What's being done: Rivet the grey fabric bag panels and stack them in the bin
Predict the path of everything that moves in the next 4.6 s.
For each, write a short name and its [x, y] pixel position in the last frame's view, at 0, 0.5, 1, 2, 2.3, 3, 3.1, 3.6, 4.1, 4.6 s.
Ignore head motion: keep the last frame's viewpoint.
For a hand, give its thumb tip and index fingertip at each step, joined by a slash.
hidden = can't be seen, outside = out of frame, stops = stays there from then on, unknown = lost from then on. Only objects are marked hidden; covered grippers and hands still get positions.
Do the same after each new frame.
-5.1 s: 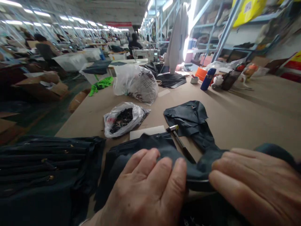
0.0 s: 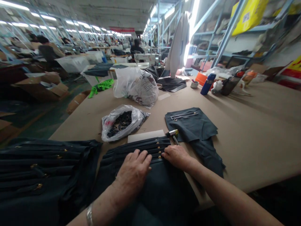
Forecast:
dark grey zippered bag panel: [150, 188] [158, 168] [158, 168] [158, 168] hidden hidden hidden hidden hidden hidden
dark grey zippered bag panel: [190, 125] [190, 125] [187, 122] outside outside [146, 198] [158, 192] [174, 181] stops
dark grey zippered bag panel: [209, 156] [209, 156] [209, 156] [209, 156] [209, 156] [209, 156] [209, 156] [209, 156] [205, 140] [185, 149]
right hand: [162, 154]/[168, 157] [183, 114]/[180, 112] [181, 114]/[180, 113] outside/[179, 225] [173, 181]/[170, 177] [163, 158]/[169, 160] [164, 158]/[168, 160] [208, 136]/[214, 134] [214, 133]/[212, 131] [197, 143]/[194, 143]

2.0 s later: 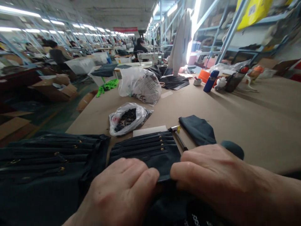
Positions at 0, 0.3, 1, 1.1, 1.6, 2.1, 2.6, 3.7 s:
dark grey zippered bag panel: [167, 191] [157, 188] [149, 176] [159, 171] [173, 163] stops
dark grey zippered bag panel: [198, 131] [198, 131] [198, 131] [198, 131] [198, 131] [207, 133] [188, 141] [185, 140]
left hand: [149, 185]/[152, 184] [132, 165]/[126, 175] [139, 155]/[139, 154] [154, 163]/[158, 154] [160, 162]/[164, 152] stops
right hand: [185, 190]/[174, 186] [173, 166]/[171, 164] [166, 150]/[171, 152] [166, 150]/[170, 152] [210, 131]/[215, 130] [215, 127]/[212, 126] [197, 137]/[195, 137] [193, 138]/[196, 126]

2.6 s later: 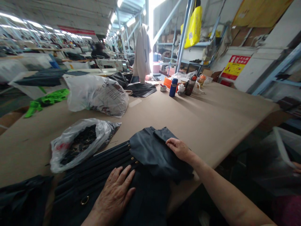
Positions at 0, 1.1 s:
right hand: [168, 144]/[166, 145] [165, 146]/[166, 133]

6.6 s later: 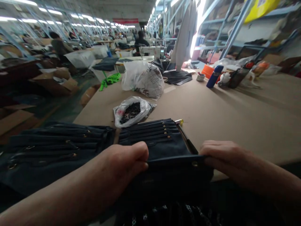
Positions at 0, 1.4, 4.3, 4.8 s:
dark grey zippered bag panel: [167, 176] [155, 167] [151, 165] [151, 165]
left hand: [140, 164]/[133, 170] [151, 142]/[147, 144] [155, 123]/[151, 126] unknown
right hand: [202, 162]/[203, 168] [161, 145]/[159, 146] unknown

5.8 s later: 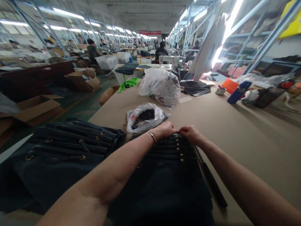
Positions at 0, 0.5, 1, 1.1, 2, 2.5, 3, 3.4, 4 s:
bunch of small black zipper pulls: hidden hidden hidden hidden [165, 132] [171, 129] [168, 134] [168, 136] hidden
right hand: [181, 134]/[178, 135] [179, 131]/[177, 132] [179, 134]/[176, 135] [179, 135]/[176, 136] [177, 130]/[176, 131] [174, 127]/[173, 127] [179, 129]/[178, 129] [177, 134]/[176, 134] [181, 139]/[178, 139]

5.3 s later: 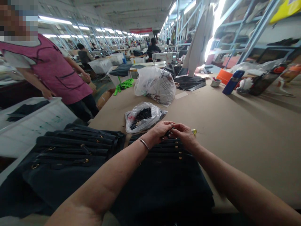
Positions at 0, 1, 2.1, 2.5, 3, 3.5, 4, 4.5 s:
bunch of small black zipper pulls: [168, 133] hidden [165, 135] [164, 139] [165, 140] hidden hidden hidden
left hand: [176, 125]/[177, 126] [173, 135]/[171, 138] [171, 126]/[170, 133] [170, 123]/[171, 133] [174, 130]/[171, 134] [177, 137]/[174, 139] [175, 140]/[173, 142] [170, 133]/[168, 138]
right hand: [170, 130]/[171, 128] [178, 137]/[176, 137] [173, 134]/[173, 136] [166, 138]/[164, 136] [179, 127]/[182, 128] [176, 138]/[175, 136] [181, 143]/[178, 143] [178, 140]/[176, 140]

